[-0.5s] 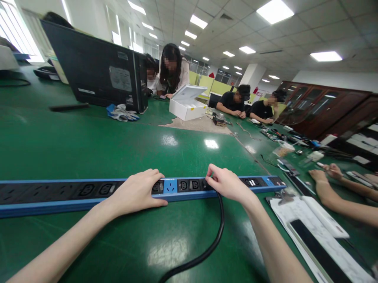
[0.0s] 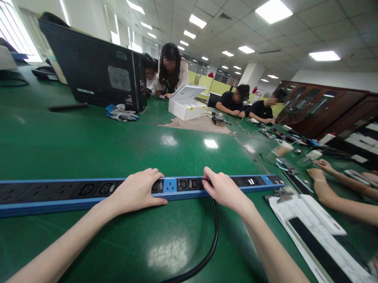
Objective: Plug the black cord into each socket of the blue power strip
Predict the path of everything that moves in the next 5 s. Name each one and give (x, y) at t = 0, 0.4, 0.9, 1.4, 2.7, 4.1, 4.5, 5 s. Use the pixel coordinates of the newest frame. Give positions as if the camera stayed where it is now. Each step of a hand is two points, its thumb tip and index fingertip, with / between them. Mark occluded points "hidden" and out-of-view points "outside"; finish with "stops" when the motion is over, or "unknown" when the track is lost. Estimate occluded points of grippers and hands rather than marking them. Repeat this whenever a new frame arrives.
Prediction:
black power cord with plug: (216, 233) (215, 235) (213, 231) (214, 227) (249, 226) (212, 201) (211, 203) (209, 202)
right hand: (205, 181)/(207, 180) (206, 180)/(207, 179) (206, 179)/(207, 179) (206, 178)/(207, 178) (243, 169)/(237, 166) (235, 168)/(238, 174) (228, 172)/(232, 177) (227, 171)/(232, 176)

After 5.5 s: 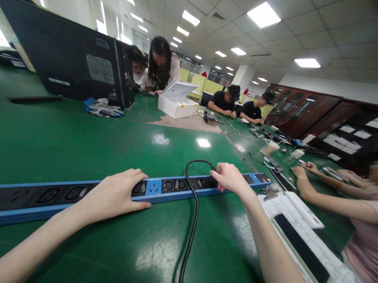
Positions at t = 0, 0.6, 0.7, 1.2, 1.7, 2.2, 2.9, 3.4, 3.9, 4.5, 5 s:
black power cord with plug: (197, 203) (197, 203) (198, 203) (197, 205) (197, 204) (197, 202) (196, 201) (198, 201) (201, 203) (240, 241) (238, 238)
left hand: (149, 202)/(149, 182) (149, 203)/(148, 182) (148, 204)/(147, 182) (148, 204)/(148, 181) (148, 205)/(148, 182) (173, 206)/(174, 170) (193, 197)/(190, 165) (191, 198)/(190, 169) (192, 198)/(190, 170) (195, 198)/(190, 176) (194, 198)/(190, 176)
right hand: (213, 172)/(217, 178) (210, 171)/(217, 179) (210, 171)/(217, 179) (210, 171)/(217, 177) (210, 171)/(216, 177) (209, 175)/(217, 181) (214, 168)/(218, 175) (234, 169)/(238, 172) (235, 163)/(236, 170) (243, 187)/(238, 179) (240, 184)/(240, 178)

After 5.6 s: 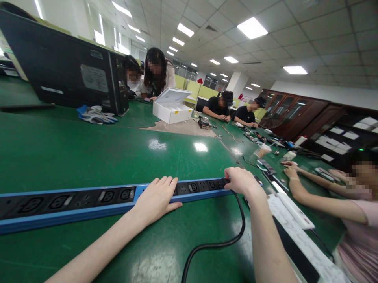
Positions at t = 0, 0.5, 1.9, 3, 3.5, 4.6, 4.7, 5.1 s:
black power cord with plug: (229, 243) (229, 245) (230, 246) (232, 244) (232, 242) (256, 237) stops
right hand: (228, 186)/(228, 180) (224, 183)/(227, 182) (223, 183)/(226, 182) (223, 184)/(226, 182) (222, 184)/(226, 184) (250, 180)/(252, 180) (252, 181)/(254, 180) (249, 180)/(251, 179)

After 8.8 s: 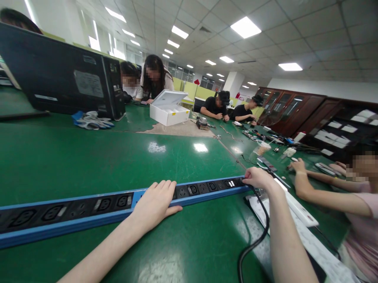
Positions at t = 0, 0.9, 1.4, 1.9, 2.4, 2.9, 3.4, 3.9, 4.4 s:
left hand: (181, 207)/(177, 186) (182, 206)/(177, 186) (182, 206)/(177, 186) (183, 206)/(178, 187) (182, 206)/(177, 186) (182, 207)/(177, 186) (180, 206)/(176, 186) (175, 202)/(172, 182) (176, 200)/(172, 182)
right hand: (244, 181)/(247, 180) (246, 175)/(249, 175) (253, 178)/(255, 177) (251, 180)/(252, 178) (253, 182)/(254, 179) (252, 181)/(254, 179) (250, 180)/(252, 178) (244, 175)/(247, 175) (244, 176)/(247, 176)

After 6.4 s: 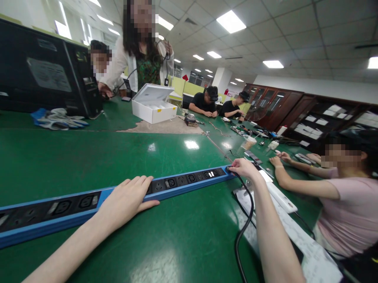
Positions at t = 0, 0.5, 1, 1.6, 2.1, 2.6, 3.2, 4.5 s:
black power cord with plug: (249, 219) (253, 219) (245, 216) (233, 220) (246, 208) (202, 187) (162, 186) (208, 205)
left hand: (158, 201)/(154, 181) (158, 202)/(154, 181) (158, 201)/(154, 182) (158, 201)/(154, 182) (207, 240)/(204, 202) unknown
right hand: (231, 168)/(234, 168) (239, 167)/(241, 166) (234, 164)/(232, 163) (227, 171)/(221, 166) (227, 151)/(220, 143) (239, 142)/(236, 140) (235, 159)/(234, 157) (233, 164)/(235, 165)

